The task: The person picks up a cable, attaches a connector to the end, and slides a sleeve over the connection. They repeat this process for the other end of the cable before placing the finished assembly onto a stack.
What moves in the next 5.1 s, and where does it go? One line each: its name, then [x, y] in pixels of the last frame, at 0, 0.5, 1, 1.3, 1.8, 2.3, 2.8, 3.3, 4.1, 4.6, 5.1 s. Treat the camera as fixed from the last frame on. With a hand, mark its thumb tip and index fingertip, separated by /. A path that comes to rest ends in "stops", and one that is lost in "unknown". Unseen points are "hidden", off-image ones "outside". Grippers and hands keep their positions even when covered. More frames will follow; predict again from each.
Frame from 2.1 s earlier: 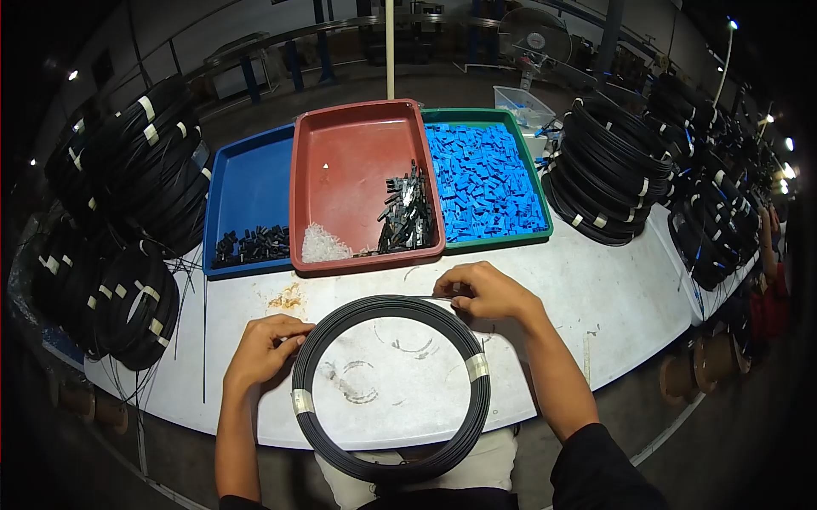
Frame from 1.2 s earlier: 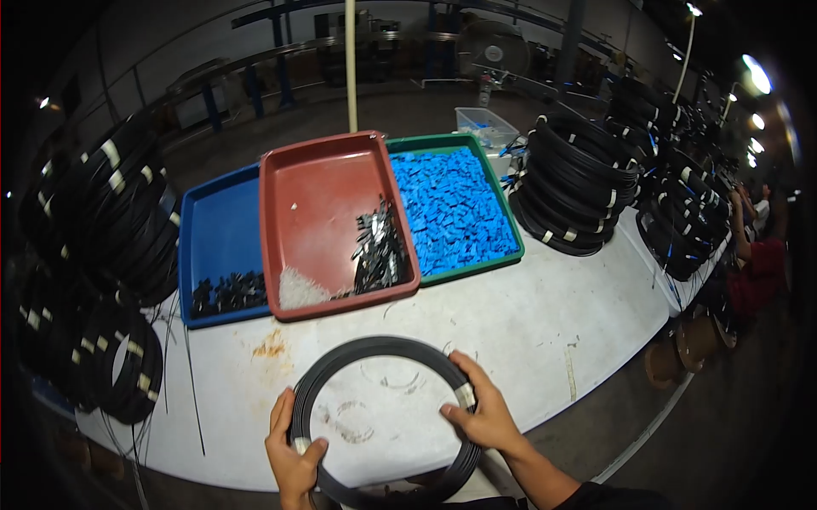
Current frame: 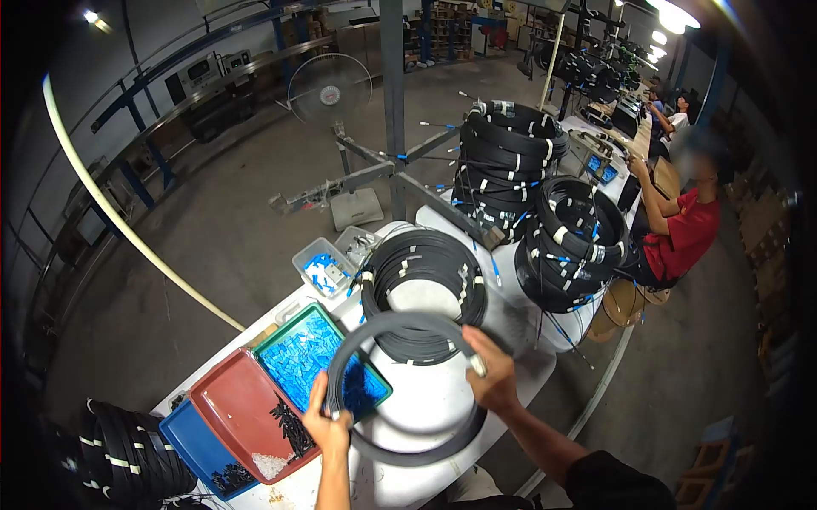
taped black cable coil: [407, 388] [422, 273] stops
left hand: [343, 416]/[323, 376] [364, 287]/[353, 255] [367, 285]/[359, 255] [363, 285]/[355, 255] [365, 286]/[356, 255] [366, 285]/[357, 253] [367, 287]/[359, 257] [372, 287]/[346, 270] [338, 322]/[339, 301] outside outside
right hand: [472, 370]/[466, 332] [474, 258]/[468, 228] [476, 261]/[472, 235] [472, 263]/[468, 235] [473, 265]/[469, 236] [473, 262]/[469, 235] [472, 260]/[468, 235] [469, 260]/[470, 235] [498, 277]/[499, 266] outside outside/[183, 496]

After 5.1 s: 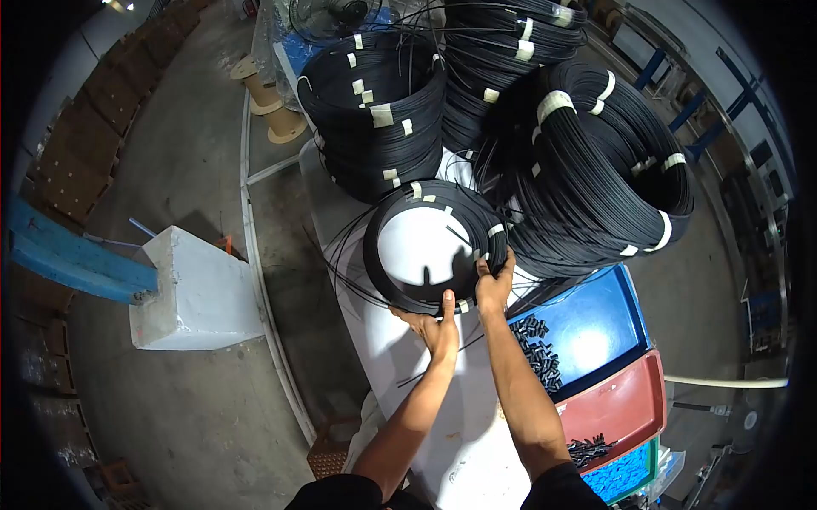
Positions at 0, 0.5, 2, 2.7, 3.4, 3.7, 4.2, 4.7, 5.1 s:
taped black cable coil: [435, 247] [435, 275] [472, 489] stops
left hand: [450, 292]/[390, 302] [407, 328]/[356, 300] [454, 461]/[483, 436] [487, 429]/[481, 419] [492, 453]/[495, 447] [506, 459]/[507, 454] [504, 434]/[504, 432] [502, 470]/[514, 456] [499, 457]/[524, 458]
right hand: [480, 262]/[506, 246] [483, 308]/[510, 296] outside [533, 472]/[536, 470] [560, 480]/[562, 478] [565, 488]/[564, 488] [564, 495]/[561, 496] [563, 492]/[561, 492] [563, 488]/[561, 488]

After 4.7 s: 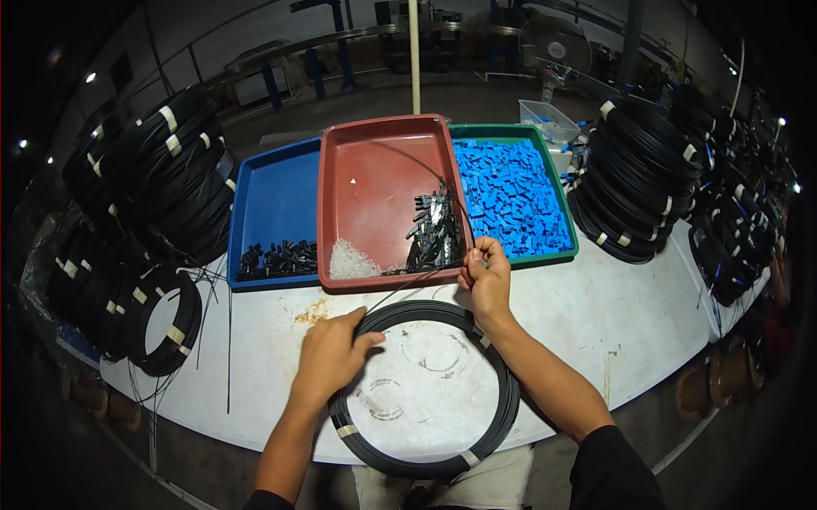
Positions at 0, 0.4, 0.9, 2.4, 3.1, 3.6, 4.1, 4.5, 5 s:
taped black cable coil: [424, 389] [422, 389] [418, 395] [384, 380] [377, 381] [381, 382] [411, 389] [421, 392] [419, 391]
small black sleeve: hidden hidden hidden hidden hidden hidden [278, 247] [387, 267] [407, 285]
left hand: [375, 335]/[363, 314] [370, 339]/[379, 302] [391, 331]/[406, 300] [272, 281]/[280, 277] [252, 249]/[254, 244] [264, 254]/[264, 246] [279, 252]/[275, 249] [381, 267]/[384, 261] [404, 286]/[404, 276]
right hand: [473, 244]/[471, 247] [460, 243]/[460, 247] [391, 265]/[401, 252] [350, 264]/[341, 255] [346, 283]/[328, 274] [341, 289]/[329, 279] [384, 268]/[378, 263] [438, 273]/[445, 276] [441, 284]/[450, 287]

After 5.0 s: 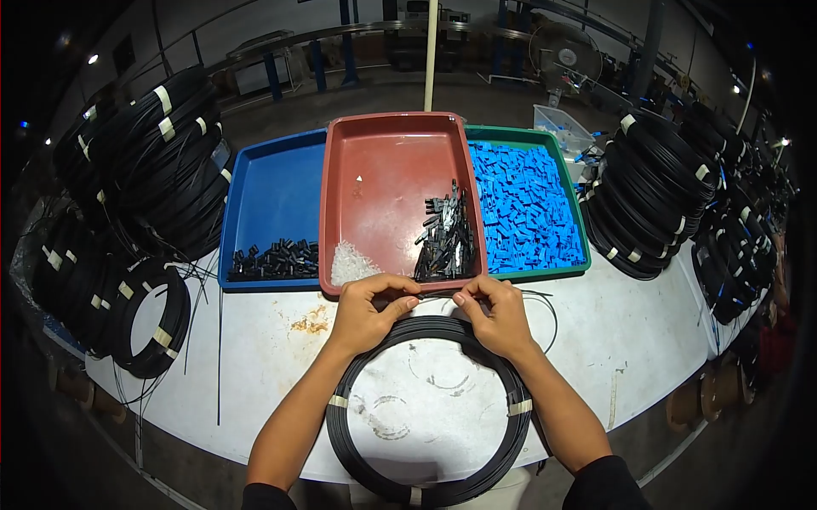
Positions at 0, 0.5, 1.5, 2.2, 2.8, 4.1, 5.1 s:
taped black cable coil: [429, 411] [428, 413] [384, 396] [391, 400] [440, 421] [448, 407] [448, 408]
small black sleeve: hidden hidden hidden [251, 240] [324, 241] [433, 302] [447, 312]
left hand: [416, 298]/[416, 287] [370, 284]/[370, 275] [251, 248]/[252, 239] [253, 243]/[250, 237] [324, 244]/[320, 233] [429, 305]/[430, 297] [445, 327]/[449, 307]
right hand: [455, 297]/[464, 300] [430, 295]/[439, 295] [325, 308]/[335, 303] [323, 320]/[333, 312] [383, 318]/[381, 313] [467, 303]/[472, 303] [462, 310]/[470, 309]

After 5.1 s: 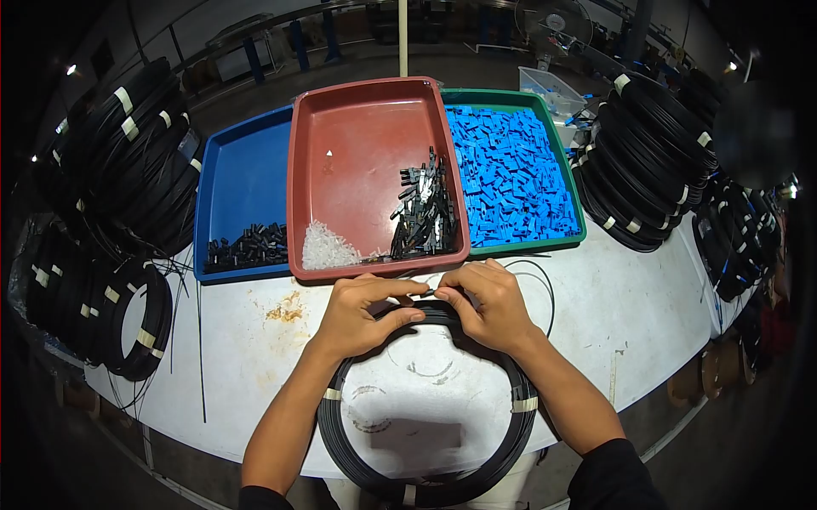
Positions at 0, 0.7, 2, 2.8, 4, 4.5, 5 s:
taped black cable coil: [428, 402] [425, 408] [431, 402] [426, 382] [428, 400] [429, 407] [426, 410]
black and silver connector: hidden hidden hidden hidden [394, 219] [400, 284] [406, 299]
left hand: [421, 311]/[424, 289] [414, 308]/[412, 301] [392, 232]/[395, 217] [412, 223]/[410, 214] [396, 227]/[392, 222] [406, 291]/[401, 274] [407, 303]/[413, 285]
right hand: [440, 292]/[448, 291] [428, 316]/[425, 297] [435, 309]/[432, 300] [438, 304]/[435, 297] [436, 308]/[432, 301] [439, 308]/[430, 299] [440, 315]/[426, 302]

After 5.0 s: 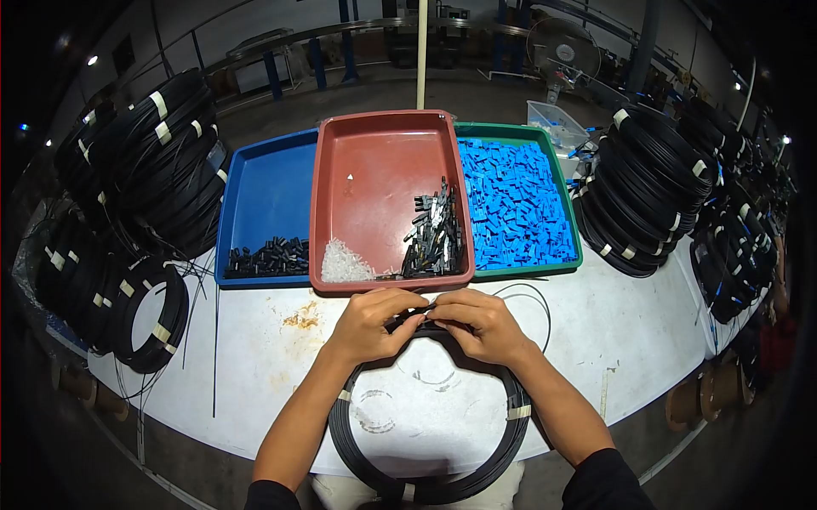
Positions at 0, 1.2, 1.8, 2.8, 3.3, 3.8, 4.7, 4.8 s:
left hand: [417, 315]/[423, 299] [413, 314]/[414, 296] [413, 311]/[404, 286] [418, 320]/[418, 299] [429, 328]/[426, 298] [425, 309]/[424, 295] [432, 313]/[426, 297] [435, 314]/[429, 300]
right hand: [445, 327]/[433, 315] [444, 326]/[433, 316] [448, 314]/[442, 306] [444, 316]/[441, 310] [447, 310]/[443, 305] [448, 311]/[443, 298] [455, 311]/[451, 299] [455, 312]/[451, 298]

